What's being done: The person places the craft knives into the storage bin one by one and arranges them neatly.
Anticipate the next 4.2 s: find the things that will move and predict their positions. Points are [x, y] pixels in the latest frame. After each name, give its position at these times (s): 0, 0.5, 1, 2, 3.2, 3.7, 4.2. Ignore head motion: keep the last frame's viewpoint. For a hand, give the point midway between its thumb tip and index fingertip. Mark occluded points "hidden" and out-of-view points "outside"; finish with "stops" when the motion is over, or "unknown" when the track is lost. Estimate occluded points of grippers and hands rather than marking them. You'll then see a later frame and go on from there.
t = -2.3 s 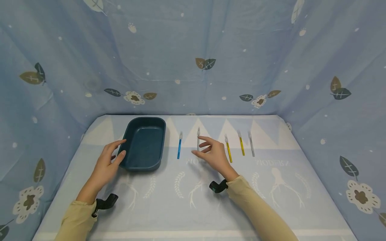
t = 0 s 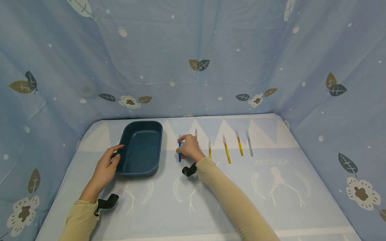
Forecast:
blue craft knife: [180, 148] [180, 148] [174, 142] [152, 135] [134, 142] [133, 145] [133, 146]
right hand: [176, 146] [176, 146] [169, 138] [148, 132] [130, 139] [128, 141] [128, 144]

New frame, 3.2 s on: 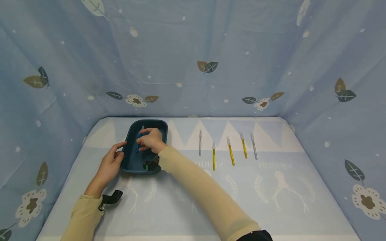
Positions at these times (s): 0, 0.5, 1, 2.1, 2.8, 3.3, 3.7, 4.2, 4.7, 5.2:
blue craft knife: [140, 140] [138, 143] [138, 145] stops
right hand: [135, 137] [133, 139] [133, 142] [133, 141] [131, 130] [135, 124] [151, 123] [176, 122] [190, 125] [198, 134]

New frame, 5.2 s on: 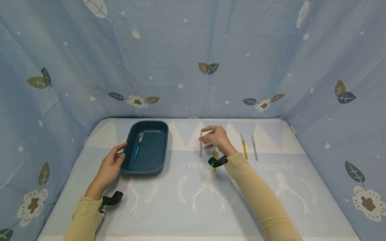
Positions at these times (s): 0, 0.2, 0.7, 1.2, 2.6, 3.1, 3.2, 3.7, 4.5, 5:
silver craft knife: [201, 145] [201, 145] [201, 145] [201, 145] [200, 140] [194, 138] [191, 137] [184, 134] [166, 131] [160, 129]
right hand: [198, 135] [199, 138] [199, 143] [197, 145] [197, 140] [189, 137] [187, 137] [180, 134] [162, 130] [156, 127]

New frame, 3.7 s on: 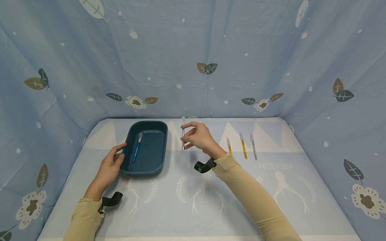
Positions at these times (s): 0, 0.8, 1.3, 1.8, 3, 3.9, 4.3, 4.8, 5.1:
silver craft knife: [183, 134] [165, 131] [159, 129] [153, 131] [144, 144] [140, 147] stops
right hand: [179, 134] [161, 130] [155, 128] [149, 131] [140, 143] [138, 146] [138, 147] [136, 145] [130, 142]

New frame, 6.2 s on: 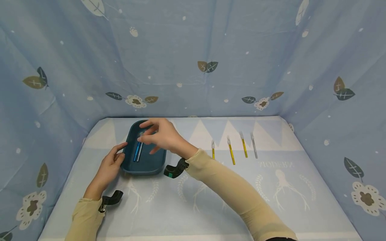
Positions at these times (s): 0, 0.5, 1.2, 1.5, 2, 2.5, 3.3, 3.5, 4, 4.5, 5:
gold craft knife: [213, 155] [213, 155] [213, 155] [213, 155] [213, 155] [213, 155] [215, 155] [215, 155] [215, 155] [214, 154] [207, 148]
right hand: [137, 133] [157, 135] [193, 138] [203, 141] [209, 147] [210, 152] [211, 155] [211, 155] [211, 155] [211, 152] [204, 146]

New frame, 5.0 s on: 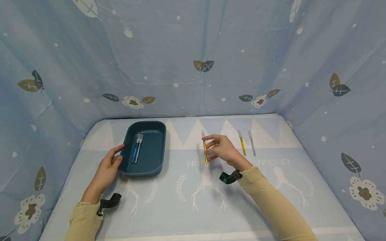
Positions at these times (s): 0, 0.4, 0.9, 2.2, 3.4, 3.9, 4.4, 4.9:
gold craft knife: [205, 148] [200, 143] [189, 138] [169, 133] [149, 137] [146, 139] [144, 143] [143, 146]
right hand: [202, 146] [196, 142] [186, 136] [165, 132] [144, 136] [142, 138] [140, 141] [140, 144]

